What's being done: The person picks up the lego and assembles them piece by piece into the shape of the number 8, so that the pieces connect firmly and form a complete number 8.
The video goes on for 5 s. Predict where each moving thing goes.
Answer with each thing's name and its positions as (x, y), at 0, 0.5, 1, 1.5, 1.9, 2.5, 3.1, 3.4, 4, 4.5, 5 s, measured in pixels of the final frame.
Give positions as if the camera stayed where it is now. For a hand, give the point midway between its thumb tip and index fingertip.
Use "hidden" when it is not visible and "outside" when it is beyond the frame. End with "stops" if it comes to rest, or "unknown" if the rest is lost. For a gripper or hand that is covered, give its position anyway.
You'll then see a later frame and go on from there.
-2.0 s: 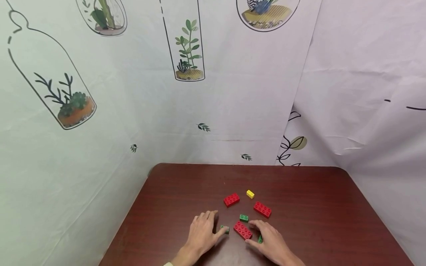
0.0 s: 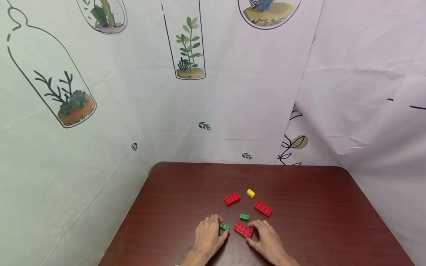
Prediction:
small green lego brick: (224, 226) (225, 225) (227, 223) (231, 222) (233, 224) (235, 226) stops
left hand: (222, 231) (223, 230) (225, 226) (228, 225) (231, 227) (233, 229) stops

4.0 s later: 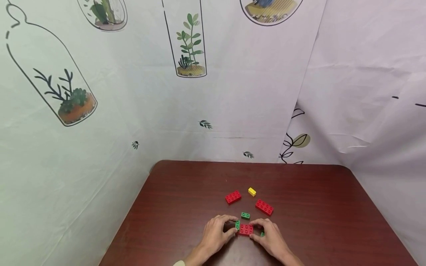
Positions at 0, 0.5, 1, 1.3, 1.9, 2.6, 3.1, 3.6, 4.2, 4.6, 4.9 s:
small green lego brick: (262, 235) (262, 235) (262, 235) (262, 235) (262, 235) (262, 235) (262, 236) (262, 233) (257, 225) (253, 225) (252, 225)
right hand: (248, 235) (248, 235) (248, 235) (248, 234) (256, 236) (259, 239) (259, 241) (260, 237) (255, 230) (249, 230) (249, 230)

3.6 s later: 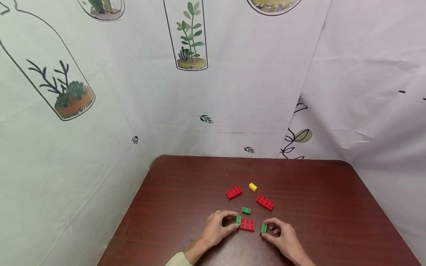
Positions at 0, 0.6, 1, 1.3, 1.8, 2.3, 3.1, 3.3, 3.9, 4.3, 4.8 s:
small green lego brick: (264, 229) (258, 222) (254, 221) stops
left hand: (236, 224) (236, 224) (236, 224) (236, 224) (236, 224) (236, 224) (235, 215) (232, 205) (228, 192) stops
right hand: (261, 233) (256, 226) (250, 225) stops

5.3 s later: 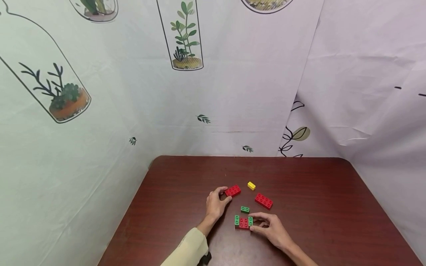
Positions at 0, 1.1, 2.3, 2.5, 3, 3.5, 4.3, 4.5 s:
red 2x4 lego brick: (232, 191) (239, 197) (243, 218) stops
left hand: (227, 195) (233, 201) (237, 220) stops

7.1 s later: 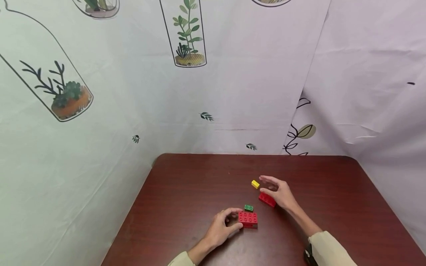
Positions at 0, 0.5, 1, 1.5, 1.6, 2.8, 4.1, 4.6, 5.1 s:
small yellow lego brick: (256, 184) (256, 184) (256, 184) (255, 184) (255, 184) (256, 182) (257, 211) (256, 217) (255, 217)
right hand: (259, 185) (256, 184) (253, 184) (253, 186) (253, 186) (254, 184) (253, 214) (252, 220) (252, 221)

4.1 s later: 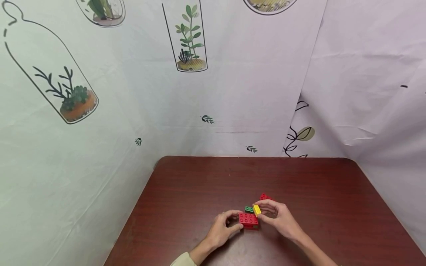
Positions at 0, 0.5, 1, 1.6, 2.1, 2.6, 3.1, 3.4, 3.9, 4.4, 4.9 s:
left hand: (241, 223) (242, 223) (241, 222) (241, 222) (241, 222) (242, 221) (239, 206) (245, 205) (248, 209) (249, 214) (250, 213)
right hand: (254, 214) (253, 219) stops

